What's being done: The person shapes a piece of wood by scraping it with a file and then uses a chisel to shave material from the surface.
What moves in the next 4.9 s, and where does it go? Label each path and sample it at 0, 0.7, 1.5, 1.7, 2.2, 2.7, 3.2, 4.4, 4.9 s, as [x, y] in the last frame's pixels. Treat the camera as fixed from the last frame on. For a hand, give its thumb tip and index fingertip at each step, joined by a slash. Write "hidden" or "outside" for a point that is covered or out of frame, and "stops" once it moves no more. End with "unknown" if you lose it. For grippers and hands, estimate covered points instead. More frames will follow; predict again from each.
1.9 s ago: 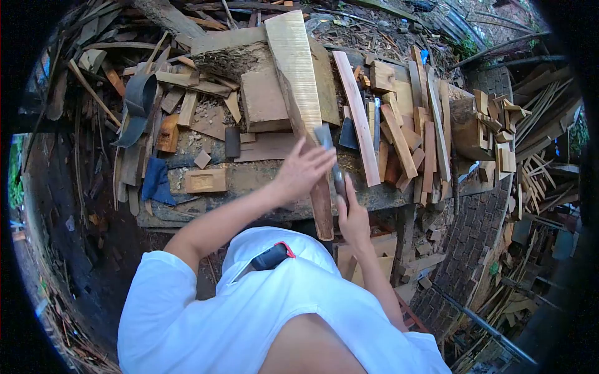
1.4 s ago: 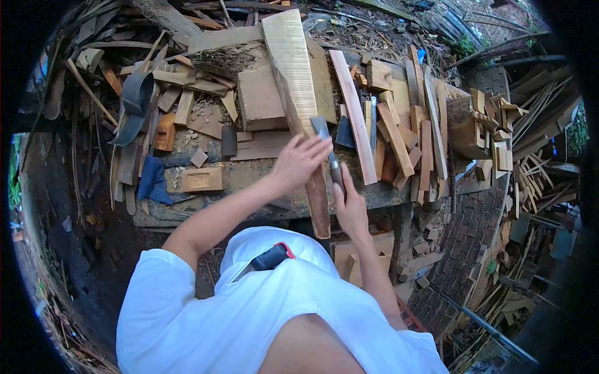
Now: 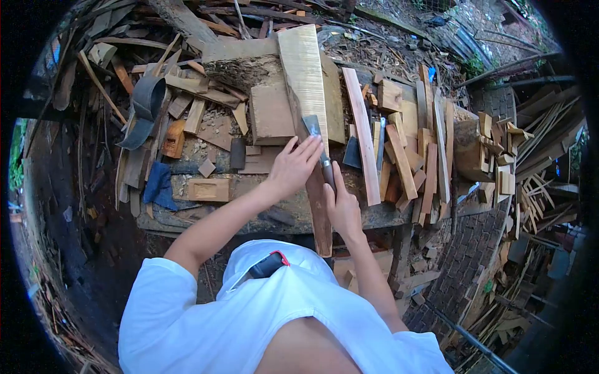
wide chisel with dark handle: [323, 154] [315, 113] [308, 87] [322, 126] [327, 125] [326, 103] [323, 82] [313, 81] [308, 80]
left hand: [304, 160]/[320, 140] [303, 123]/[314, 103] [298, 97]/[305, 77] [310, 138]/[319, 117] [319, 137]/[324, 115] [320, 111]/[323, 90] [312, 93]/[321, 74] [298, 93]/[312, 72] [299, 90]/[306, 72]
right hand: [326, 185]/[336, 163] [319, 140]/[328, 120] [313, 111]/[321, 93] [327, 154]/[336, 135] [329, 155]/[341, 133] [330, 132]/[338, 112] [328, 108]/[335, 90] [320, 109]/[327, 88] [313, 106]/[320, 87]

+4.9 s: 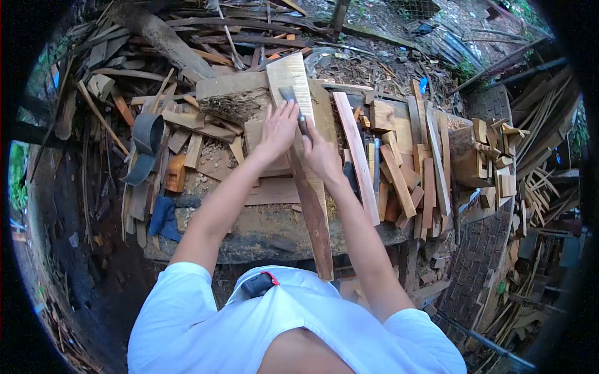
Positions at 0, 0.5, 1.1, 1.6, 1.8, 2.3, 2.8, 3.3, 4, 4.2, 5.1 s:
wide chisel with dark handle: [298, 112] [320, 179] [325, 188] [333, 190] [339, 188] [344, 174] [336, 185] [343, 185] [363, 213] [361, 222] [337, 213]
long tapered wooden plank: [302, 151] [304, 156] [305, 166] [304, 160] [302, 157] [282, 148] [290, 148] [297, 142] [331, 170] [326, 176] [284, 182]
large rough notched wooden block: [257, 117] [257, 117] [268, 125] [260, 129] [258, 130] [259, 134] [259, 134] [278, 128] [266, 152] [271, 155] [275, 163]
left hand: [290, 122]/[295, 104] [261, 168]/[251, 147] [251, 121]/[249, 118] [251, 132]/[248, 128] [249, 137]/[247, 128] [250, 167]/[238, 154] [246, 140]/[241, 128] [315, 83]/[301, 77] [355, 147]/[334, 134] [360, 178]/[342, 160] [295, 193]/[296, 177]
right hand: [303, 139]/[309, 118] [321, 210]/[334, 205] [323, 219]/[337, 214] [331, 222]/[342, 216] [332, 217]/[343, 207] [350, 202]/[358, 186] [334, 215]/[347, 200] [338, 215]/[348, 209] [356, 242]/[366, 236] [355, 254]/[364, 249] [338, 243]/[349, 234]

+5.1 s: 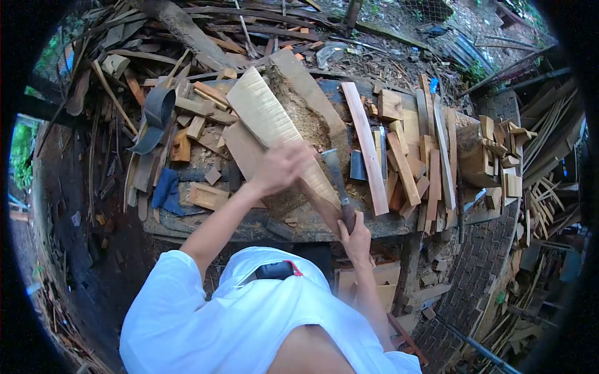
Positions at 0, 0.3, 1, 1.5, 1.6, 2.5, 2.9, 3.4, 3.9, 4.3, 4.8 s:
wide chisel with dark handle: [341, 191] [341, 192] [343, 206] [329, 212] [329, 212] [322, 193] [318, 176] [314, 171] [314, 184] [322, 204] [332, 219]
long tapered wooden plank: [288, 148] [286, 149] [291, 167] [290, 169] [290, 172] [281, 182] [278, 177] [278, 177] [278, 177] [292, 153] [299, 162]
large rough notched wooden block: [281, 136] [276, 141] [273, 159] [272, 164] [270, 165] [270, 165] [270, 165] [270, 165] [270, 165] [278, 157] [283, 163]
left hand: [299, 166]/[301, 151] [235, 119]/[235, 127] [273, 208]/[262, 198] [267, 210]/[255, 213] [271, 201]/[259, 207] [325, 223]/[329, 187] [320, 203]/[322, 169] [316, 190]/[321, 163] [313, 208]/[317, 177] [263, 86]/[250, 75] [255, 97]/[254, 101]
right hand: [339, 221]/[352, 214] [335, 222]/[347, 215] [334, 237]/[345, 229] [325, 242]/[336, 234] [327, 243]/[339, 234] [328, 222]/[336, 199] [323, 210]/[331, 189] [322, 202]/[329, 179] [319, 214]/[327, 192] [318, 238]/[344, 218] [337, 251]/[347, 241]

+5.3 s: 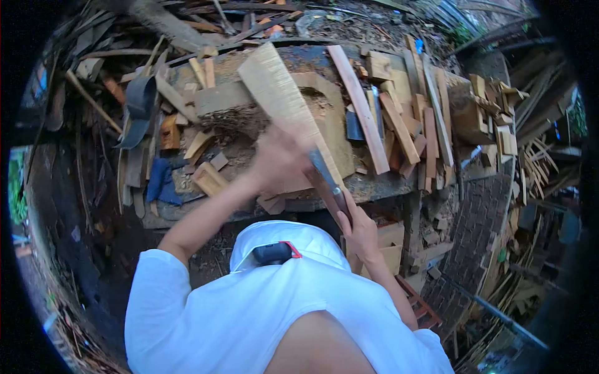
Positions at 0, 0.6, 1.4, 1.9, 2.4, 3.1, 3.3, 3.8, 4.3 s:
wide chisel with dark handle: [330, 182] [321, 175] [295, 131] [287, 120] [277, 110] [286, 125] [273, 97] [264, 88] [272, 88]
left hand: [301, 160]/[310, 145] [325, 205]/[326, 172] [302, 154]/[298, 126] [295, 142]/[289, 114] [284, 128]/[276, 101] [292, 142]/[285, 117] [282, 113]/[274, 91] unknown
right hand: [342, 215]/[347, 191] [334, 206]/[338, 181] [309, 161]/[313, 136] [303, 150]/[304, 125] [291, 136]/[292, 115] [303, 153]/[303, 127] [289, 121]/[291, 99] [279, 112]/[280, 90] [286, 110]/[288, 88]

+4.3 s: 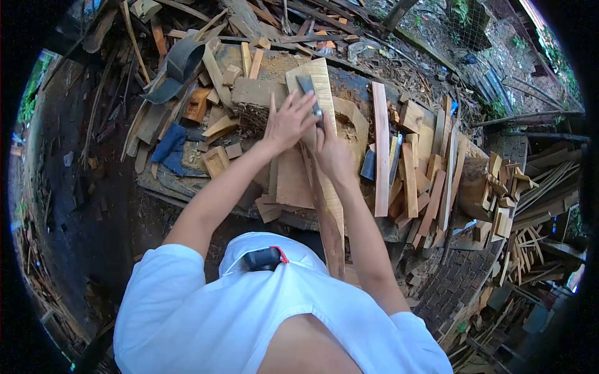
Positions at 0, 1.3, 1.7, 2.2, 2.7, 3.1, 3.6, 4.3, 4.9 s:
wide chisel with dark handle: [314, 104] [325, 134] [322, 109] [320, 100] [317, 92] [320, 92] [330, 108] [327, 97] [330, 109]
left hand: [318, 121]/[315, 98] [329, 153]/[326, 126] [326, 129]/[323, 104] [314, 112]/[321, 95] [302, 103]/[318, 86] [304, 104]/[321, 85] [313, 121]/[332, 102] [309, 108]/[327, 90] [313, 120]/[329, 100]
right hand: [319, 130]/[327, 110] [329, 166]/[339, 143] [324, 142]/[334, 119] [324, 132]/[332, 111] [321, 119]/[329, 101] [325, 120]/[333, 100] [335, 138]/[343, 117] [330, 125]/[339, 105] [332, 137]/[341, 117]

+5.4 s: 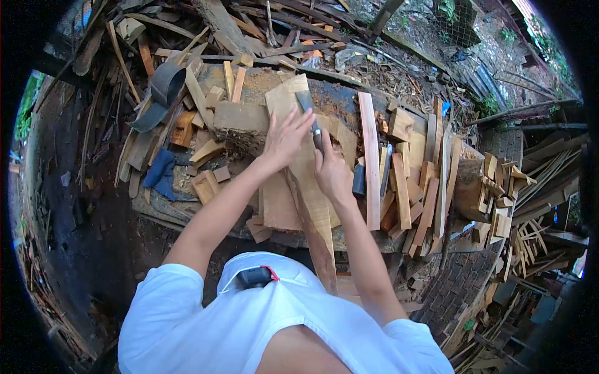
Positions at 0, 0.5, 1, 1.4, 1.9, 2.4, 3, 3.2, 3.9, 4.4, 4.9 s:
wide chisel with dark handle: [313, 122] [318, 152] [324, 174] [321, 166] [321, 168] [321, 159] [318, 145] [319, 175] [323, 186] [327, 222] [325, 194]
long tapered wooden plank: [304, 168] [304, 168] [304, 168] [304, 168] [304, 168] [304, 168] [304, 168] [304, 168] [307, 170] [309, 197] [307, 196]
left hand: [294, 135]/[313, 114] [299, 164]/[319, 146] [302, 183]/[325, 168] [302, 177]/[321, 161] [301, 178]/[321, 162] [302, 171]/[320, 154] [299, 153]/[319, 135] [298, 185]/[319, 166] [305, 194]/[323, 177] [307, 233]/[326, 220] [307, 208]/[326, 195]
right hand: [316, 152]/[325, 131] [324, 186]/[334, 162] [328, 208]/[339, 185] [324, 198]/[333, 176] [325, 200]/[334, 178] [325, 191]/[335, 168] [323, 177]/[332, 156] [322, 205]/[331, 183] [312, 229]/[339, 199] [316, 259]/[340, 233] [330, 225]/[341, 204]

